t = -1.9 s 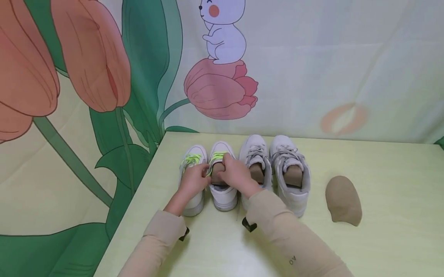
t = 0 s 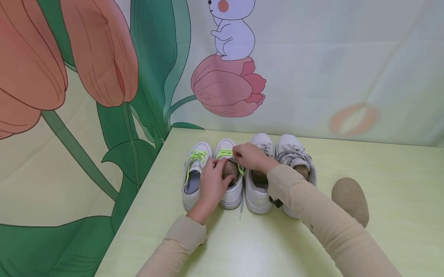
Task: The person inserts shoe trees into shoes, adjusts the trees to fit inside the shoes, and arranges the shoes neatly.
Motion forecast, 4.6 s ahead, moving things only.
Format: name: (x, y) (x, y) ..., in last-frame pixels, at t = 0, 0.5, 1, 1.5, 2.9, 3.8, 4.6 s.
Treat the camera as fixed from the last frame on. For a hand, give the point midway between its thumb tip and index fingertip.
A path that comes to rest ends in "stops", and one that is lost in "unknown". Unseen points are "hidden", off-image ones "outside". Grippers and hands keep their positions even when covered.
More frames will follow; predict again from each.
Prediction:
left hand: (225, 164) (227, 163) (228, 163) (225, 159) (224, 160) (218, 163) (211, 164)
right hand: (230, 156) (230, 156) (231, 158) (231, 158) (233, 160) (238, 162) (248, 158)

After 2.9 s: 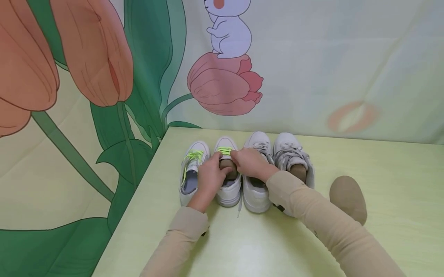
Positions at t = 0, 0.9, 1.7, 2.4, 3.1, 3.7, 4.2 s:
left hand: (222, 159) (215, 162) (208, 163) (208, 166) stops
right hand: (231, 159) (236, 161) (245, 158) (270, 153) (293, 156) (309, 163) (315, 172)

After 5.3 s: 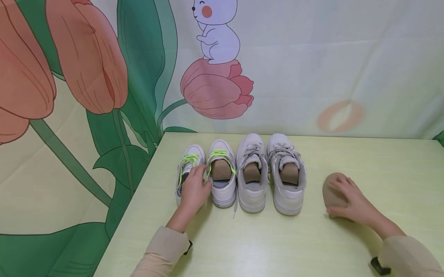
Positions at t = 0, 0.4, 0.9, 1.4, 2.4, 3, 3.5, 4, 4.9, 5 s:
brown shoe tree: (337, 194) (338, 194) (340, 194) (342, 195) (341, 195) (343, 192) (346, 190) stops
left hand: (205, 169) (205, 169) (205, 169) (205, 169) (206, 170) (205, 169) (197, 164) (190, 162) stops

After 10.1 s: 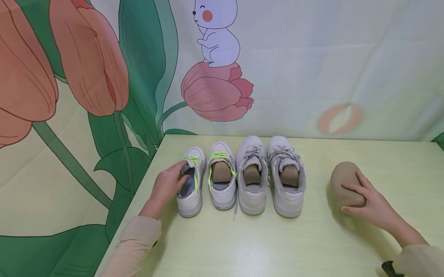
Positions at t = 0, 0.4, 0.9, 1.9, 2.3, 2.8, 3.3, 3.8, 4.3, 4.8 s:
brown shoe tree: (348, 185) (349, 185) (348, 184) (347, 181) (346, 180) (346, 181) (346, 179) (342, 176) (333, 174) (324, 173)

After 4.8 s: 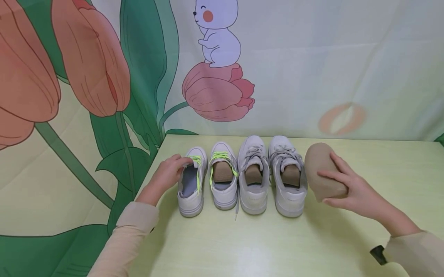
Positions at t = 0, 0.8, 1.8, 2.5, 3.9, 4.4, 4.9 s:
brown shoe tree: (325, 172) (317, 172) (289, 177) (271, 177) (229, 181) (217, 184) (205, 187)
right hand: (305, 181) (298, 182) (275, 186) (260, 186) (224, 189) (213, 191) (202, 193)

